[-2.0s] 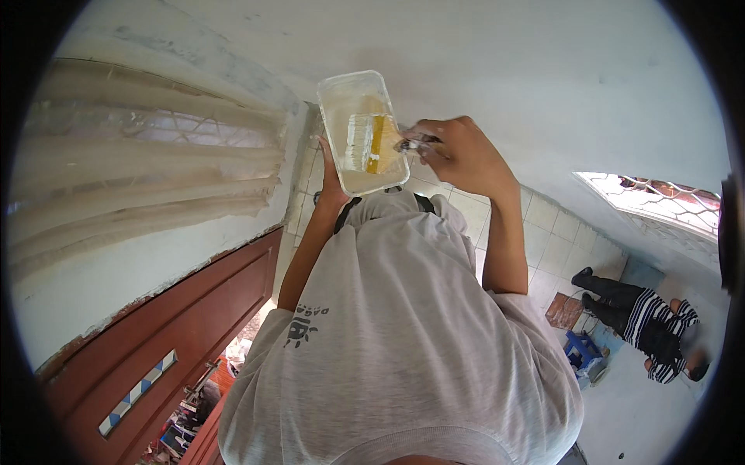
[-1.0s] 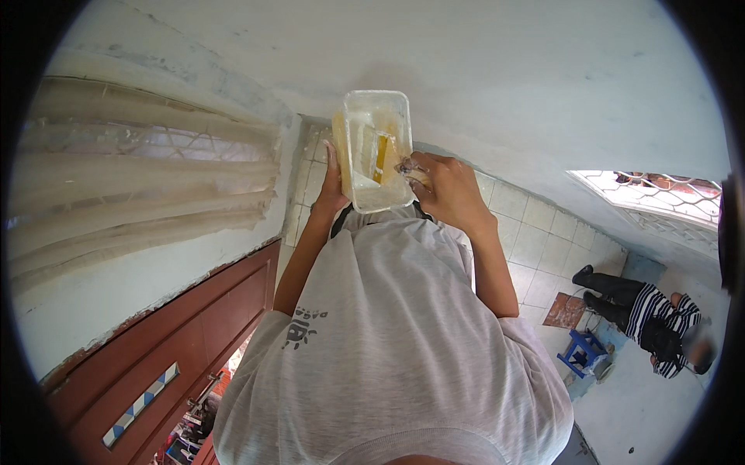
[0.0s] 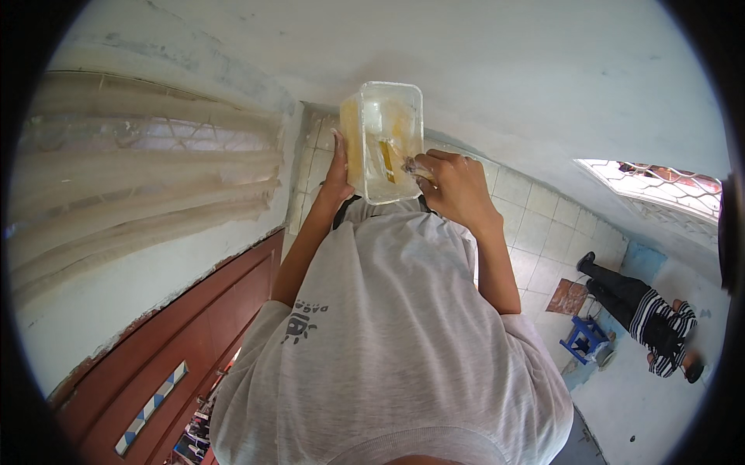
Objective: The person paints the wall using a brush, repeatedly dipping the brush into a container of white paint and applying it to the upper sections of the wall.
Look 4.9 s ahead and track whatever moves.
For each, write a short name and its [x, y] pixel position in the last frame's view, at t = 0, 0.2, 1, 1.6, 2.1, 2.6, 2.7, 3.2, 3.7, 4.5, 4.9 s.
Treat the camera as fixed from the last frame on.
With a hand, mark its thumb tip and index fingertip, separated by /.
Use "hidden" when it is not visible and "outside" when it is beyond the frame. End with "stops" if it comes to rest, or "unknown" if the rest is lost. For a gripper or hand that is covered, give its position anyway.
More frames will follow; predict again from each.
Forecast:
rectangular plastic paint container: [387, 142] [382, 140] [384, 146] [387, 144] [387, 142] [386, 140] [383, 141] [372, 136] [349, 119] [320, 107] [305, 112]
wooden paintbrush with yellow band: [393, 163] [392, 162] [398, 154] [404, 167] [400, 150] [402, 161] [402, 164] [402, 152] [408, 133] hidden hidden
right hand: [428, 180]/[417, 166] [425, 179]/[416, 163] [431, 182]/[422, 165] [434, 183]/[423, 168] [437, 179]/[424, 165] [434, 180]/[422, 165] [433, 182]/[421, 166] [437, 176]/[433, 153] [436, 160]/[425, 154] unknown

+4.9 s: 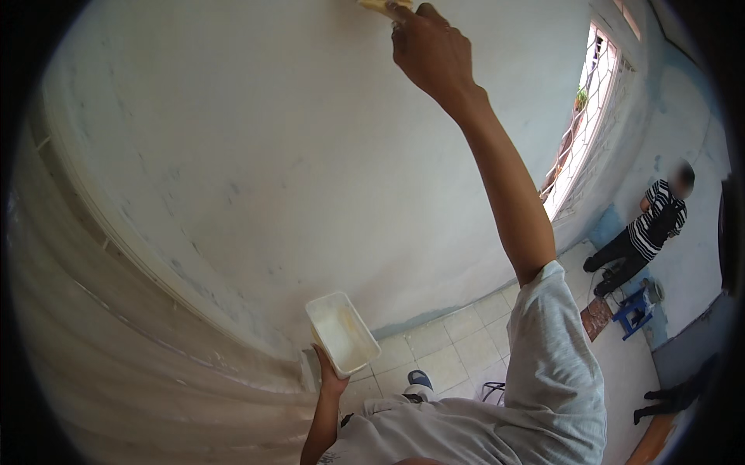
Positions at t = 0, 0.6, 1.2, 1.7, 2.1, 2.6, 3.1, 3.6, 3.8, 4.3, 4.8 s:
rectangular plastic paint container: [342, 334] [341, 342] [344, 341] [349, 339] [354, 338] [363, 333] [359, 336] [359, 337] [360, 337] [353, 327] [354, 332]
wooden paintbrush with yellow band: [380, 6] [388, 121] [379, 142] [391, 33] [396, 111] [399, 79] [389, 127] [393, 22] [389, 74] [380, 189] outside
left hand: [312, 348]/[334, 335] [312, 355]/[332, 342] [320, 359]/[334, 342] [321, 351]/[342, 337] [326, 352]/[346, 339] [333, 345]/[354, 331] [331, 352]/[348, 337] [331, 349]/[350, 336] [330, 351]/[350, 337] [322, 340]/[342, 325] [328, 348]/[344, 332]
right hand: [401, 32]/[395, 11] [408, 152]/[397, 131] [395, 171]/[394, 157] [410, 27]/[411, 23] [406, 145]/[403, 120] [421, 75]/[414, 74] [398, 160]/[395, 137] [415, 20]/[415, 20] [420, 1]/outside [393, 198]/[393, 191] [393, 1]/[399, 4]

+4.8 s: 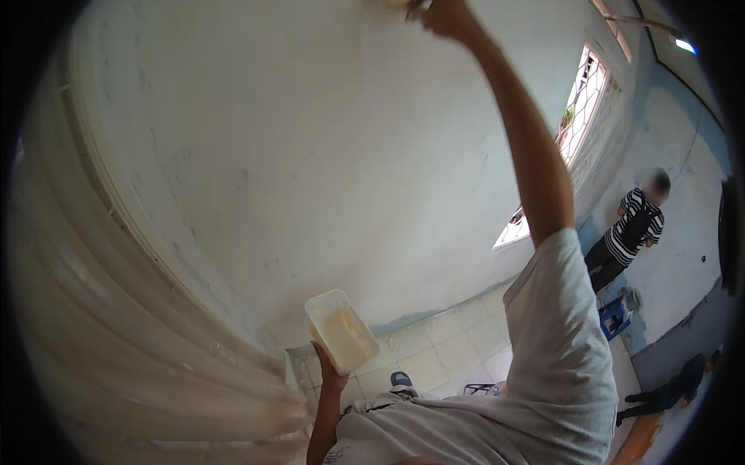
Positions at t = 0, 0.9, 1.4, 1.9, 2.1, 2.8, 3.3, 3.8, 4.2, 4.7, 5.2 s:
rectangular plastic paint container: [341, 331] [337, 336] [337, 321] [342, 322] [347, 323] [338, 328] [339, 333] [334, 337] [328, 340] [315, 337] [311, 334]
wooden paintbrush with yellow band: [404, 5] [425, 25] [378, 146] [366, 80] [363, 204] [395, 39] [371, 207] [370, 200] [369, 194] [358, 207] [347, 221]
left hand: [315, 347]/[331, 331] [310, 350]/[330, 336] [308, 334]/[327, 322] [314, 336]/[333, 323] [318, 336]/[337, 322] [309, 342]/[329, 329] [307, 344]/[329, 332] [301, 347]/[327, 335] [296, 350]/[320, 337] [282, 347]/[307, 333] [281, 347]/[302, 333]
right hand: [412, 8]/[415, 13] [430, 42]/[432, 30] [399, 146]/[394, 147] [369, 116]/[369, 92] [371, 227]/[368, 210] [410, 71]/[407, 42] [387, 231]/[381, 214] outside [379, 223]/[376, 200] outside [364, 231]/[361, 216]

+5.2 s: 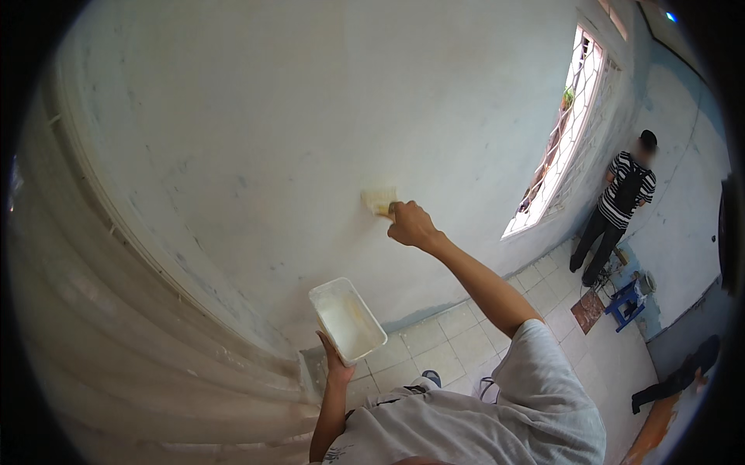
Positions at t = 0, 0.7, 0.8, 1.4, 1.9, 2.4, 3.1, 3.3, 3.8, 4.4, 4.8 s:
rectangular plastic paint container: [347, 321] [346, 333] [343, 335] [339, 328] [332, 329] [328, 327] [330, 327] [329, 329] [325, 330] [326, 343] [328, 336]
wooden paintbrush with yellow band: [383, 207] [367, 24] [360, 77] [346, 8] [306, 196] [290, 142] [268, 51] [272, 86] [296, 212] [275, 113] [326, 191]
left hand: [318, 335]/[338, 321] [318, 350]/[336, 334] [318, 350]/[338, 336] [310, 342]/[331, 328] [301, 347]/[320, 332] [301, 342]/[320, 325] [299, 347]/[317, 327] [300, 347]/[318, 329] [299, 351]/[315, 331] [302, 365]/[315, 345] [302, 355]/[317, 337]
right hand: [399, 215]/[396, 202] [372, 52]/[373, 35] [370, 110]/[370, 84] [365, 13]/[366, 8] [312, 220]/[310, 205] outside [269, 46]/[287, 36] outside [304, 204]/[316, 194] [281, 141]/[283, 127] [324, 192]/[340, 183]

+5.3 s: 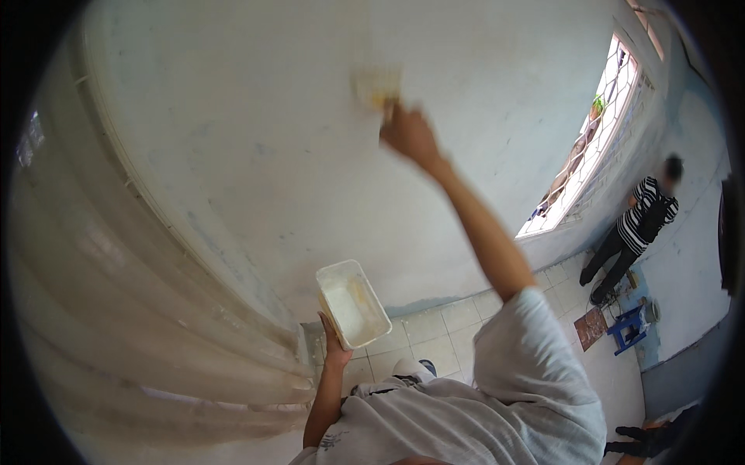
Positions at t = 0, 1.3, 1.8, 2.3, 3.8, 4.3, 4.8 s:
rectangular plastic paint container: [353, 305] [391, 291] [437, 295] [452, 296] [373, 294] [353, 296] [350, 299]
wooden paintbrush with yellow band: [381, 98] [470, 240] [483, 269] [482, 274] [439, 212] [424, 141] [390, 234]
left hand: [321, 315]/[342, 303] [362, 293]/[373, 287] [409, 288]/[422, 285] [422, 290]/[434, 286] [342, 302]/[359, 291] [319, 302]/[337, 293] [323, 308]/[333, 298]
right hand: [394, 130]/[396, 108] [483, 258]/[475, 247] [510, 281]/[496, 268] [500, 276]/[492, 274] [454, 235]/[452, 209] [442, 168]/[440, 143] [408, 236]/[406, 225]

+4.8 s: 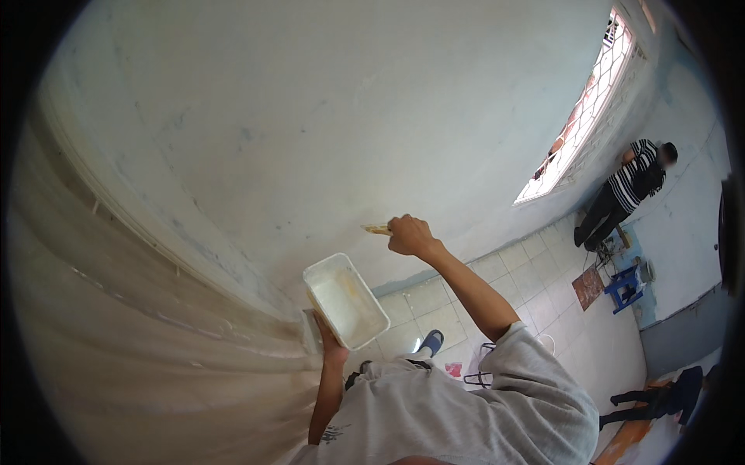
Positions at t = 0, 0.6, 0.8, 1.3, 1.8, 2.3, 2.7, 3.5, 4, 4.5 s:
wooden paintbrush with yellow band: [380, 230] [379, 183] [373, 169] [381, 173] [399, 53] [367, 133] [353, 190] [346, 206] [347, 82] [378, 115]
left hand: [320, 316]/[327, 302] [318, 315]/[326, 300] [316, 315]/[321, 300] [316, 313]/[327, 297] [314, 310]/[335, 297] [309, 308]/[326, 294] [307, 311]/[322, 296] [303, 310]/[318, 295] [307, 313]/[319, 297] [304, 307]/[323, 294]
right hand: [400, 230]/[395, 218] [392, 203]/[392, 187] [395, 179]/[394, 167] [393, 190]/[393, 175] [406, 99]/[407, 79] [385, 151]/[384, 142] [363, 208]/[361, 190] [359, 219]/[356, 206] [362, 121]/[361, 98] [396, 134]/[397, 124]

